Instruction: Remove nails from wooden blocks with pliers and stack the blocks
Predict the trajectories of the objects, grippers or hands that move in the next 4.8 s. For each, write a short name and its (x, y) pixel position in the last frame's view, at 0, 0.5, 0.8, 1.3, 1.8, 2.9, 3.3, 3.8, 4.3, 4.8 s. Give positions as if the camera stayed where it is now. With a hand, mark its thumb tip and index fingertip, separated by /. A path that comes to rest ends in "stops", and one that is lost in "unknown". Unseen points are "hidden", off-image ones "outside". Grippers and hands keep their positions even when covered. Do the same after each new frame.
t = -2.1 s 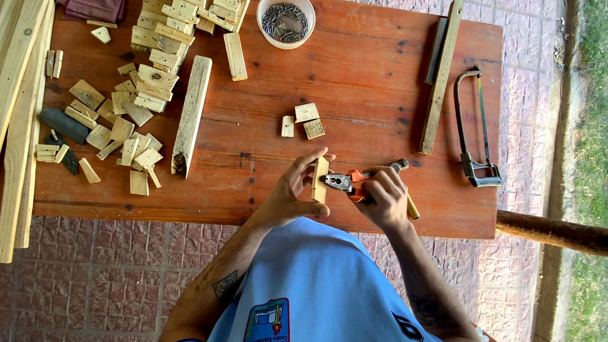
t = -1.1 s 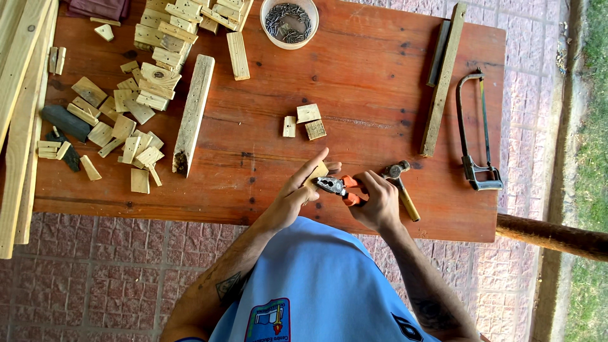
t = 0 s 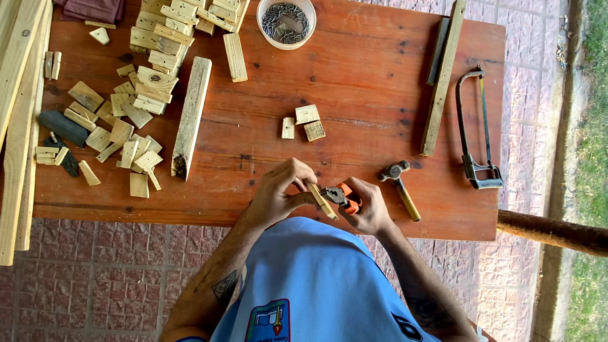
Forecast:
orange-handled pliers: (343, 199) (342, 201) (346, 186) (347, 184) (341, 192) (340, 191) (339, 196) (340, 194) stops
oblong pale wooden block: (321, 199) (322, 202) (318, 179) (314, 170) (311, 181) (315, 185) (314, 192) (323, 187) (311, 175) (310, 180)
left hand: (323, 199)/(318, 181) (322, 202)/(312, 184) (316, 201)/(312, 154) (317, 189)/(319, 172) (320, 196)/(322, 190) (322, 212)/(318, 165) (316, 202)/(314, 173) (326, 190)/(313, 172) (315, 199)/(309, 146) (316, 204)/(321, 152)
right hand: (338, 204)/(344, 197) (334, 204)/(340, 198) (349, 190)/(354, 186) (360, 190)/(361, 180) (353, 200)/(354, 191) (342, 211)/(348, 200) (343, 215)/(344, 205) (342, 216)/(339, 204) (348, 198)/(352, 192) (340, 207)/(350, 199)

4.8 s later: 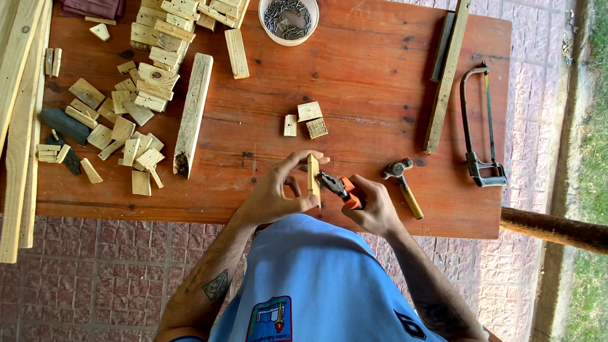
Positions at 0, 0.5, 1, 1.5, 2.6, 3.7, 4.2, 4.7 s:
orange-handled pliers: (342, 190) (340, 190) (340, 191) (332, 195) (468, 151) (319, 46) (333, 134) (345, 165)
oblong pale wooden block: (313, 180) (310, 180) (308, 181) (301, 179) (164, 173) (132, 163) (125, 157) (118, 151)
left hand: (319, 204)/(324, 151) (327, 206)/(316, 155) (325, 204)/(315, 159) (319, 201)/(306, 158) (151, 175)/(176, 159) (136, 159)/(130, 157) (156, 156)/(152, 144) (183, 150)/(183, 131)
right hand: (343, 206)/(352, 198) (338, 204)/(348, 195) (339, 205)/(344, 197) (335, 215)/(336, 202) (441, 168)/(449, 156) (307, 59)/(321, 63) (324, 143)/(333, 152) (337, 175)/(342, 183)

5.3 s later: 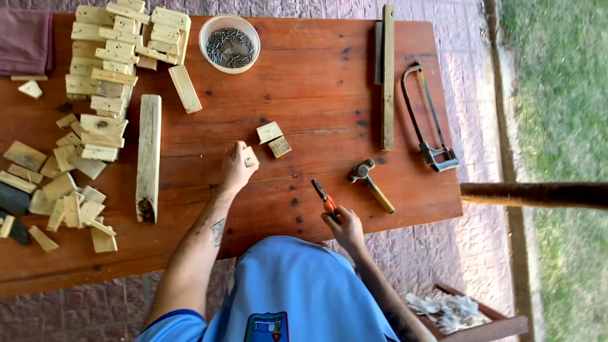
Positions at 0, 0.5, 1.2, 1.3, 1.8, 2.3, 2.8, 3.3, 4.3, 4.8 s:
orange-handled pliers: (327, 201) (291, 198) (302, 193) (305, 195) (307, 205) (309, 202) (312, 196) (338, 180) (258, 71) (302, 140)
small pale wooden block: (249, 157) (262, 196) (273, 189) (274, 189) (277, 195) (282, 197) (277, 189) (239, 182) (126, 231) (93, 204)
left hand: (257, 166)/(247, 148) (265, 209)/(255, 183) (278, 198)/(264, 170) (284, 200)/(269, 170) (294, 208)/(286, 182) (302, 209)/(282, 188) (294, 204)/(277, 170) (260, 191)/(247, 173) (127, 232)/(121, 236) (124, 200)/(108, 192)
right hand: (322, 216)/(332, 216) (302, 209)/(307, 205) (307, 196)/(312, 187) (310, 200)/(314, 192) (318, 223)/(314, 209) (318, 218)/(312, 207) (320, 207)/(321, 197) (332, 203)/(327, 192) (251, 84)/(263, 89) (298, 154)/(305, 159)

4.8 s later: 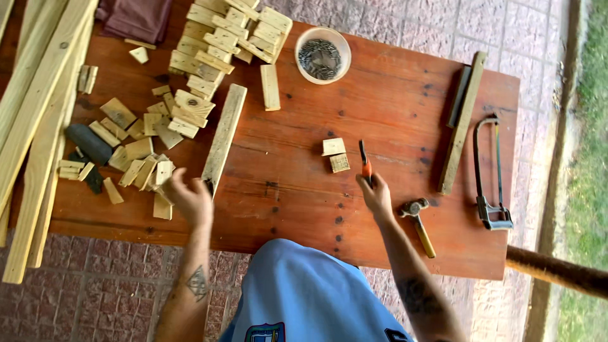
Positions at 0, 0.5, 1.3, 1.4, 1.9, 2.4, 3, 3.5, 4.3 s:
orange-handled pliers: (366, 165) (385, 226) (356, 221) (355, 219) (356, 214) (363, 217) (365, 214) (369, 221) (365, 232)
small darker wooden block: (339, 162) (342, 169) (328, 204) (325, 202) (327, 200) (341, 204) (343, 202) (349, 204) (351, 211)
left hand: (196, 179)/(185, 168) (341, 183)/(340, 168) (324, 206)/(322, 200) (322, 206)/(320, 200) (326, 203)/(323, 198) (340, 206)/(336, 201) (341, 205)/(337, 201) (359, 217)/(349, 193) (366, 229)/(359, 207)
right hand: (358, 178)/(363, 184) (374, 236)/(381, 247) (360, 235)/(368, 235) (359, 231)/(366, 232) (361, 224)/(370, 225) (372, 229)/(378, 210) (375, 230)/(379, 208) (372, 232)/(376, 223) (370, 258)/(367, 244)

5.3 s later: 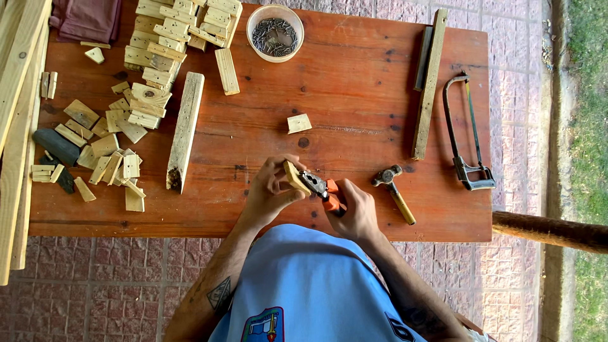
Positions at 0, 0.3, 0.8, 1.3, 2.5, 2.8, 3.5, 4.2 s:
small darker wooden block: (295, 178) (289, 171) (289, 181) (287, 173) (284, 170) (285, 169) (282, 171) (287, 176)
left hand: (307, 195)/(295, 164) (304, 186)/(293, 149) (293, 189)/(298, 156) (308, 185)/(289, 163) (305, 184)/(287, 161) (300, 183)/(291, 151) (300, 192)/(287, 159) (306, 191)/(294, 156)
right hand: (330, 205)/(334, 198) (328, 202)/(335, 195) (327, 223)/(324, 207) (329, 215)/(327, 199) (320, 216)/(318, 198) (328, 209)/(325, 192) (320, 218)/(316, 199) (327, 197)/(344, 200)

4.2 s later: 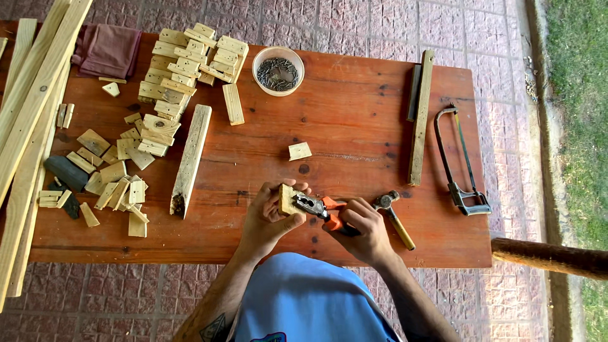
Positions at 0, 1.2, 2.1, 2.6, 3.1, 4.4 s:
orange-handled pliers: (325, 211) (331, 221) (304, 143) (295, 106) (326, 207) (307, 205)
small darker wooden block: (289, 200) (298, 203) (210, 223) (135, 208) (126, 192) (126, 192)
squarish pale wooden block: (299, 151) (299, 151) (299, 151) (299, 151) (299, 151) (282, 197)
left hand: (306, 215)/(295, 182) (310, 221)/(305, 176) (208, 224)/(205, 217) (131, 216)/(118, 204) (237, 174)/(243, 174) (282, 209)/(277, 196)
right hand: (326, 221)/(343, 224) (339, 233)/(334, 220) (301, 151)/(307, 158) (286, 116)/(292, 124) (317, 214)/(320, 223) (317, 218)/(324, 218)

